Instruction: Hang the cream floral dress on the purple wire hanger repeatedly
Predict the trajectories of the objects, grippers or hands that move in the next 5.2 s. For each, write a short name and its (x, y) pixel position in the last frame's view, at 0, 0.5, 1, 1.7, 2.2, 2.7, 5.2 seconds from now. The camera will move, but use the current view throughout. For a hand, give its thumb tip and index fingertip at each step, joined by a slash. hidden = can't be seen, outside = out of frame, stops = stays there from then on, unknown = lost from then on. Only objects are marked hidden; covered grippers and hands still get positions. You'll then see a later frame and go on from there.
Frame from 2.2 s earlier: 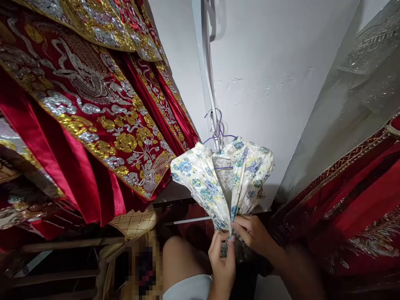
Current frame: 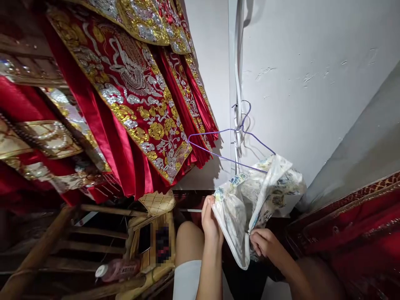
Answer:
cream floral dress: (250, 204) (266, 222) (269, 231) (237, 212) (254, 195) (247, 193) (225, 204)
purple wire hanger: (234, 148) (234, 148) (234, 148) (234, 148) (234, 148) (273, 147) (231, 145)
left hand: (211, 199)/(213, 208) (304, 249)/(317, 267) (252, 193)/(268, 209) (222, 209)/(215, 206) (210, 183)/(207, 180) (215, 146)/(217, 147) (253, 124)/(260, 143)

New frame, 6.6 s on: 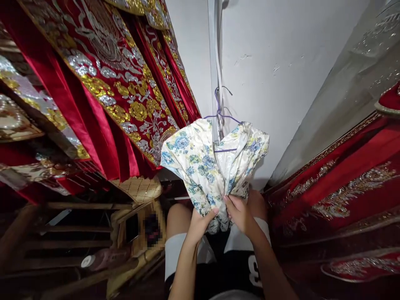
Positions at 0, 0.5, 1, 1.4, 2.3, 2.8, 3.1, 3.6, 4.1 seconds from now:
cream floral dress: (214, 173) (220, 168) (222, 165) (221, 169) (227, 172) (229, 195) (236, 203) (232, 216) (216, 184)
left hand: (217, 207)/(212, 195) (218, 206)/(210, 195) (226, 205)/(230, 209) (213, 149)/(215, 139) (182, 176)/(183, 168) (220, 196)/(221, 202) (222, 192)/(228, 185) (212, 208)/(210, 210) (180, 182)/(183, 185)
right hand: (223, 196)/(227, 208) (228, 199)/(233, 209) (230, 149)/(229, 158) (222, 134)/(224, 144) (227, 196)/(233, 205) (238, 182)/(223, 185) (222, 202)/(220, 202) (235, 207)/(246, 204) (233, 141)/(227, 136)

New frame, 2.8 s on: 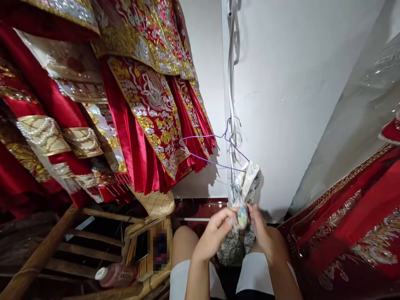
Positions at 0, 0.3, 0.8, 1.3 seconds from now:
cream floral dress: (241, 217) (248, 226) (244, 239) (228, 203)
left hand: (232, 215)/(233, 223) (234, 212)/(240, 206) (224, 228)/(222, 231) (195, 198)/(197, 202)
right hand: (250, 203)/(235, 206) (234, 223)/(232, 224) (247, 228)/(258, 227) (245, 162)/(240, 157)

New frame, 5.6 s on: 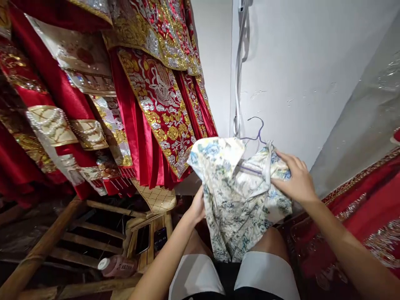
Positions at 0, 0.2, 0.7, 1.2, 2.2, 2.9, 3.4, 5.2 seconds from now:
cream floral dress: (236, 196) (236, 185) (233, 190) (235, 191) (246, 185) (241, 184) (245, 186) (248, 250)
purple wire hanger: (255, 150) (247, 130) (239, 145) stops
right hand: (271, 174)/(274, 152) (260, 160)/(264, 139) (247, 214)/(239, 216) (242, 210)/(240, 221) (233, 223)/(236, 235) (247, 161)/(248, 167) (241, 172)/(243, 181) (259, 243)/(265, 245)

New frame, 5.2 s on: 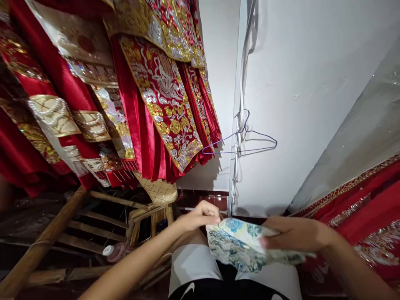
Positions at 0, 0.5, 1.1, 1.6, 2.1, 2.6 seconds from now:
cream floral dress: (247, 244) (227, 209) (240, 199) (235, 195) (234, 198) (229, 199)
purple wire hanger: (241, 142) (241, 142) (260, 151) (255, 151) (258, 148) (256, 151)
left hand: (224, 222)/(213, 228) (209, 198)/(210, 197) (203, 165)/(204, 167) (189, 157)/(192, 155) (198, 159)/(206, 150) (207, 153)/(214, 143)
right hand: (258, 238)/(264, 240) (246, 169)/(241, 158) (269, 177)/(260, 172) (260, 176)/(255, 172) (261, 169)/(259, 169) (254, 175)/(253, 175)

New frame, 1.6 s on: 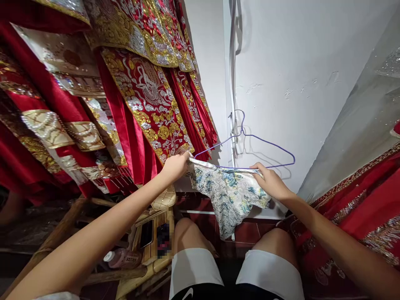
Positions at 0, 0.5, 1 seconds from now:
left hand: (183, 160)/(187, 158) (191, 162)/(200, 152) (201, 155)/(207, 145)

